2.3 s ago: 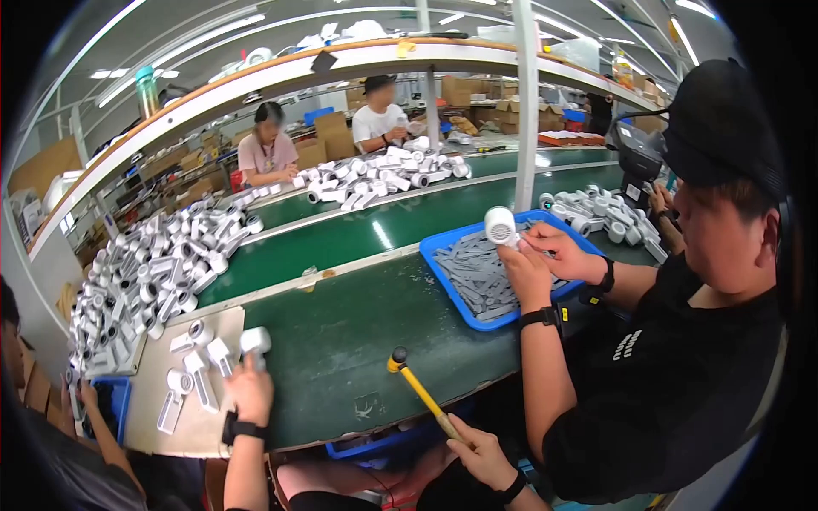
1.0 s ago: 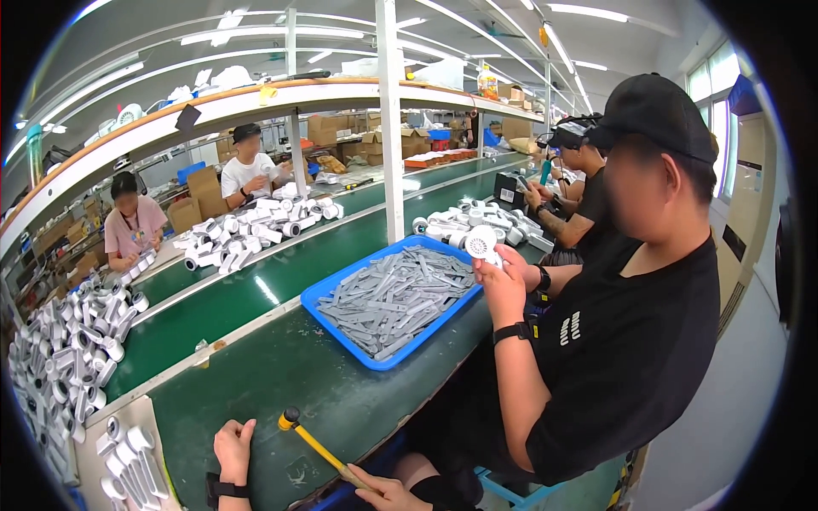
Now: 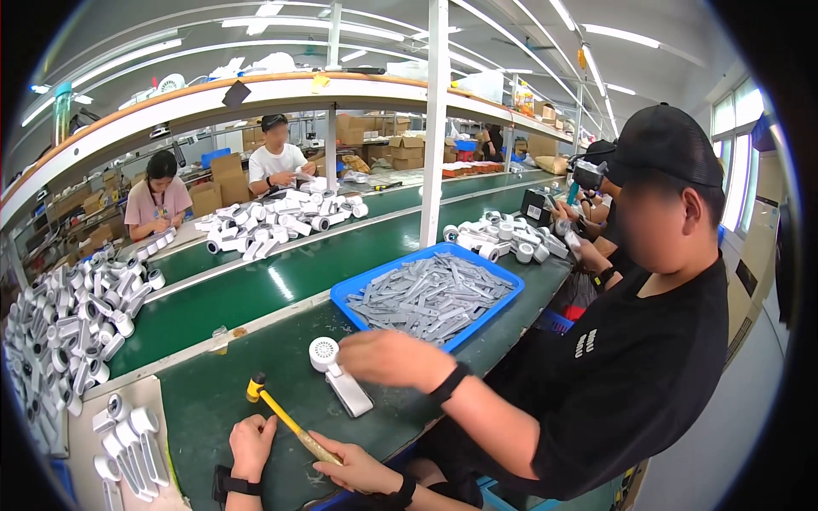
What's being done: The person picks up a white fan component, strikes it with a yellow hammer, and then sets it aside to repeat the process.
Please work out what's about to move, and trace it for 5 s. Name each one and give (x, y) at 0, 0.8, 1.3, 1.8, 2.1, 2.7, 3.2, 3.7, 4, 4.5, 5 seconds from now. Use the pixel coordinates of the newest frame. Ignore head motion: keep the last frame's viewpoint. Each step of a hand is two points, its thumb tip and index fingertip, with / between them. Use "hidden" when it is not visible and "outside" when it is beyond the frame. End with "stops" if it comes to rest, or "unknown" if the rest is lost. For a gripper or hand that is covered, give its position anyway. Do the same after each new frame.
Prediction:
yellow hammer: (289, 420) (382, 423) (425, 432) (344, 443) (327, 438) (322, 439) (305, 464) (314, 460) (331, 445) (386, 465) (337, 466)
white handheld fan: (339, 374) (336, 374) (329, 373) (293, 417) (292, 420) (292, 419) (295, 416) (297, 413) (290, 419) (289, 425) (267, 448)
left hand: (274, 420)/(264, 434) (355, 413)/(346, 396) (361, 409)/(351, 398) (284, 444)/(272, 435) (282, 448)/(272, 439) (286, 448)/(277, 441) (288, 449)/(275, 441) (286, 448)/(274, 440) (283, 452)/(270, 444) (278, 455)/(269, 444) (260, 475)/(245, 468)
right hand: (314, 467)/(308, 433) (399, 491)/(399, 453) (442, 499)/(442, 464) (398, 497)/(383, 461) (390, 482)/(372, 449) (388, 480)/(366, 452) (379, 492)/(358, 463) (382, 493)/(359, 465) (393, 481)/(374, 453) (435, 510)/(427, 482) (402, 509)/(384, 479)

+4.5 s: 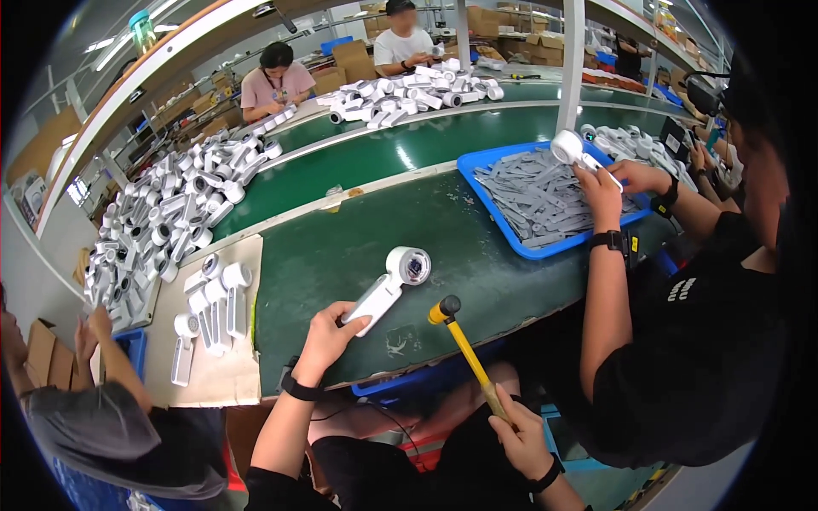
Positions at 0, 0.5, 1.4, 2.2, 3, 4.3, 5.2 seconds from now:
yellow hammer: (469, 354) (420, 341) (375, 338) (382, 332) (358, 364) (413, 302) (372, 397)
white handheld fan: (386, 289) (354, 310) (353, 308) (354, 302) (356, 305) (240, 305) (224, 319)
left hand: (365, 319)/(360, 307) (340, 337)/(327, 328) (345, 335)/(335, 326) (357, 324)/(344, 321) (348, 343)/(331, 334) (252, 313)/(245, 300) (289, 320)/(285, 325)
right hand: (494, 422)/(500, 386) (465, 407)/(462, 368) (436, 393)/(422, 357) (445, 387)/(431, 352) (427, 406)/(406, 377) (462, 365)/(460, 330) (422, 452)/(412, 428)

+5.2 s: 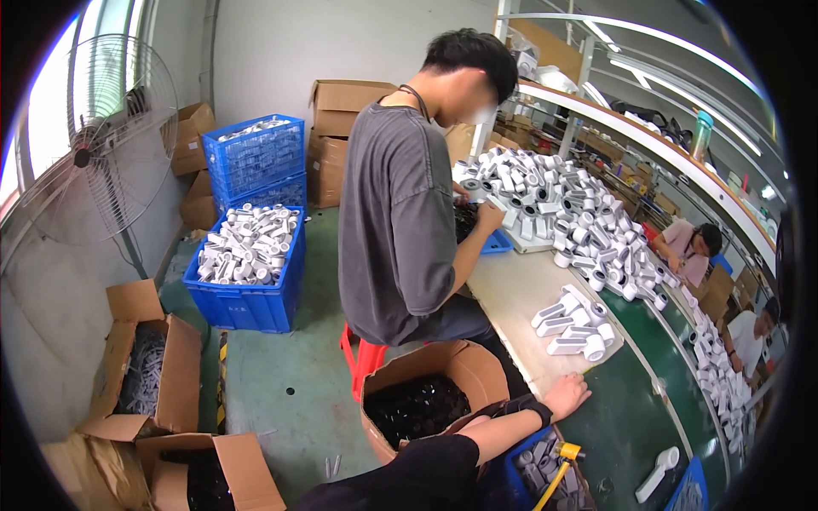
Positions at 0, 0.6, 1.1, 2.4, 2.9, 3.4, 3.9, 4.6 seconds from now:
yellow hammer: (556, 482) (542, 491) (536, 489) (627, 485) (654, 439) (656, 445) (648, 451) (655, 451)
left hand: (588, 396)/(581, 393) (581, 387)/(565, 386) (572, 363)/(559, 363) (617, 459)/(616, 455) (614, 466)/(618, 462) (618, 466)/(617, 461) (615, 462)/(613, 463) (613, 442)/(609, 449)
right hand: outside outside outside/(520, 509) outside (621, 488)/(642, 475) (622, 488)/(644, 477) (616, 486)/(633, 477) (623, 480)/(638, 470)

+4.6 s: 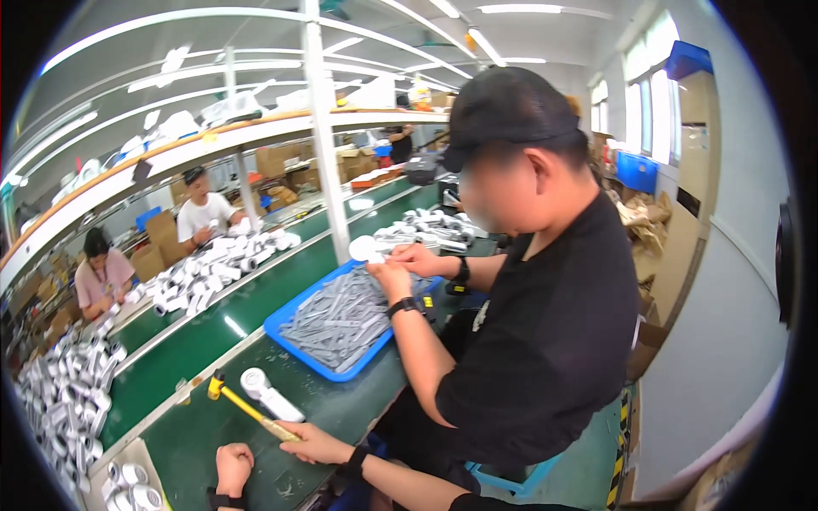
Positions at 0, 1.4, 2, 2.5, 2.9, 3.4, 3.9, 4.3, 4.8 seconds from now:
yellow hammer: (247, 408) (250, 404) (244, 414) (237, 433) (284, 404) (337, 427) (279, 453) (279, 471) (270, 470)
white handheld fan: (270, 395) (270, 395) (270, 395) (270, 395) (271, 397) (257, 431) (253, 462) stops
left hand: (243, 460)/(252, 463) (236, 461)/(246, 462) (241, 458)/(251, 457) (243, 456)/(251, 454) (320, 429)/(307, 406) (274, 456)/(253, 442) (257, 487)/(246, 485) stops
right hand: (281, 447)/(271, 421) (286, 449)/(276, 421) (292, 456)/(275, 428) (293, 466)/(272, 443) (320, 466)/(304, 435) (379, 477)/(365, 448) (342, 486)/(318, 459) (347, 491)/(322, 470) (338, 499)/(310, 475)

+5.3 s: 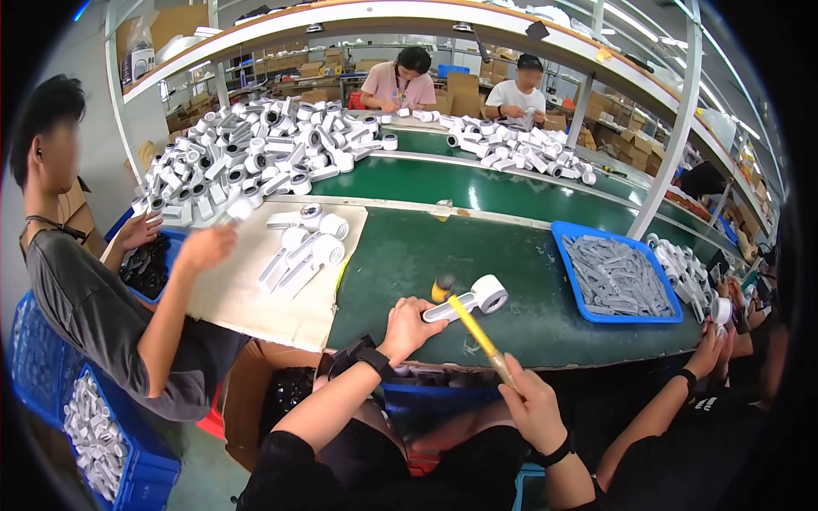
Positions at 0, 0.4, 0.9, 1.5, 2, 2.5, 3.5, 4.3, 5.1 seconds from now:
yellow hammer: (476, 330) (460, 342) (477, 334) (542, 362) (498, 376) (472, 356) (454, 328) (463, 324) (458, 328)
white handheld fan: (465, 303) (465, 301) (454, 303) (453, 300) (446, 301) (423, 302) (425, 307) (423, 308) (418, 307)
left hand: (444, 324)/(434, 311) (443, 323)/(428, 309) (427, 324)/(417, 313) (418, 322)/(407, 310) (412, 315)/(410, 298) (400, 323)/(391, 310) (406, 330)/(396, 316) (400, 334)/(387, 320) (395, 331)/(381, 319)
right hand: (505, 392)/(509, 358) (496, 398)/(501, 364) (491, 399)/(501, 369) (531, 415)/(553, 383) (510, 438)/(522, 402) (494, 422)/(503, 387) (482, 397)/(484, 362) (490, 387)/(494, 354) (489, 384)/(490, 352)

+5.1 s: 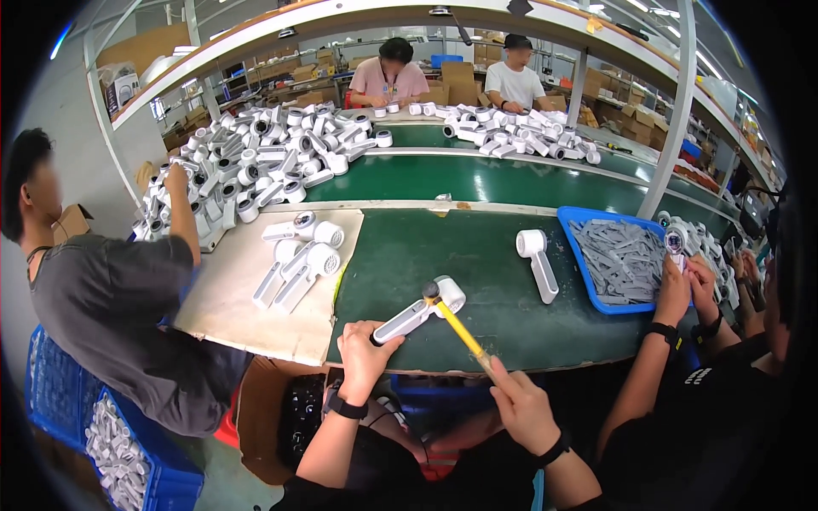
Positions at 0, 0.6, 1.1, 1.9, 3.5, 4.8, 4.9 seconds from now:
yellow hammer: (463, 332) (462, 329) (458, 336) (490, 346) (484, 347) stops
left hand: (399, 337)/(385, 325) (411, 313)/(406, 308) (410, 315)/(406, 307) (412, 320)/(417, 310) (418, 330)/(417, 312) stops
right hand: (498, 389)/(498, 356) (492, 395)/(495, 360) (494, 404)/(497, 369) (504, 419)/(515, 385) (494, 419)/(506, 384) stops

